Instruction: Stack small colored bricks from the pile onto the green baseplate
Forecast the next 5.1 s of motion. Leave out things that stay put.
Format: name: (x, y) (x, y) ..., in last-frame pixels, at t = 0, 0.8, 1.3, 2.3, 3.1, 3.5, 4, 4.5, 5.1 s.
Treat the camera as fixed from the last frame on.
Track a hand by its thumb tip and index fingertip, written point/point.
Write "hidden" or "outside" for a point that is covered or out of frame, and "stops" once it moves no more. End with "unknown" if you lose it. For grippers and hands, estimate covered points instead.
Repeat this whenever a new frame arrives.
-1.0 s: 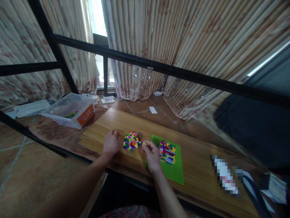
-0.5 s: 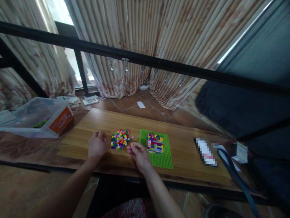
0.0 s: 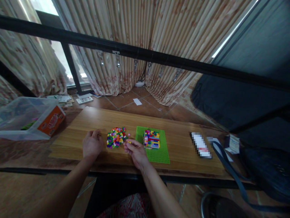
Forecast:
small yellow brick: (128, 142) (130, 138) (128, 136) (161, 138) (157, 137) (155, 136) hidden hidden hidden
small magenta brick: hidden hidden hidden (132, 140) (132, 140) (132, 140) (132, 140) (132, 140) (147, 140)
right hand: (126, 143)/(127, 141) (128, 138)/(126, 137) (126, 136)/(125, 135) (160, 138)/(160, 138) (157, 138)/(155, 138) (156, 137)/(156, 137) (157, 138)/(156, 137) (137, 146)/(133, 144) (132, 141)/(126, 141)

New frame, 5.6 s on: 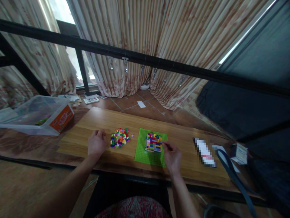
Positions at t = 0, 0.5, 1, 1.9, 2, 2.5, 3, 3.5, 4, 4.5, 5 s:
small light pink brick: (132, 136) (132, 136) (132, 136) (132, 136) (132, 136) (132, 136) (132, 136) (132, 136) (132, 135) (164, 141) (162, 140)
right hand: (163, 144)/(161, 143) (162, 141)/(160, 142) (162, 139)/(161, 139) (161, 138)/(162, 138) (161, 138)/(162, 138) (161, 138)/(163, 138) (160, 138)/(162, 138) (137, 135)/(134, 135) (134, 137)/(129, 139) (165, 141)/(163, 142) (163, 140)/(160, 139)

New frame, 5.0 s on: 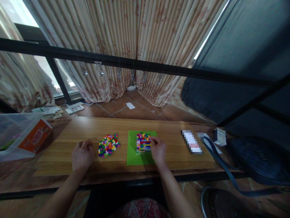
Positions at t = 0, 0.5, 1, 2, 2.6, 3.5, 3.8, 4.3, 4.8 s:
small purple brick: hidden hidden hidden hidden (117, 145) (150, 140) stops
right hand: (152, 139)/(149, 139) (151, 137)/(150, 136) (150, 136)/(151, 135) (123, 149)/(119, 149) (120, 146)/(116, 146) (151, 141)/(150, 140) (149, 139)/(150, 138) stops

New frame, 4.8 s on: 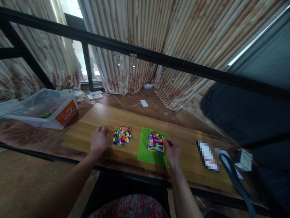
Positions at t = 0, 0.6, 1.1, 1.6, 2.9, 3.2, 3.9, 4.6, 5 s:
small green brick: hidden hidden (132, 137) (137, 142) (167, 141) (164, 140) hidden hidden hidden
right hand: (164, 139)/(163, 139) (164, 139)/(163, 139) (134, 139)/(131, 138) (138, 143)/(136, 142) (167, 140)/(166, 140) (165, 139)/(164, 140) unknown

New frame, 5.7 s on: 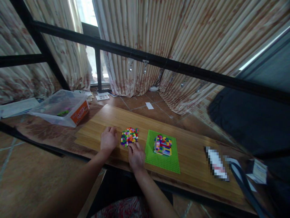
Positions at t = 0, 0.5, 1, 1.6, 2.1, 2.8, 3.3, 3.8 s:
small pink brick: hidden hidden hidden (131, 144) (169, 148) (171, 145) stops
right hand: (129, 146)/(127, 146) (129, 147)/(127, 146) (129, 146)/(127, 146) (132, 145)/(128, 144) (170, 150)/(166, 149) (172, 145)/(170, 147) stops

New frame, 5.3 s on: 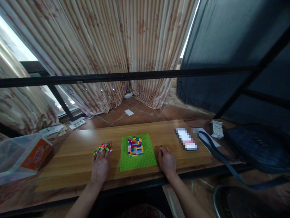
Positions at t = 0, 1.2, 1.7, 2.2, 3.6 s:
left hand: (108, 156)/(111, 155) (140, 145)/(142, 146) (140, 145)/(142, 147) (139, 145)/(142, 146) (133, 148)/(137, 143)

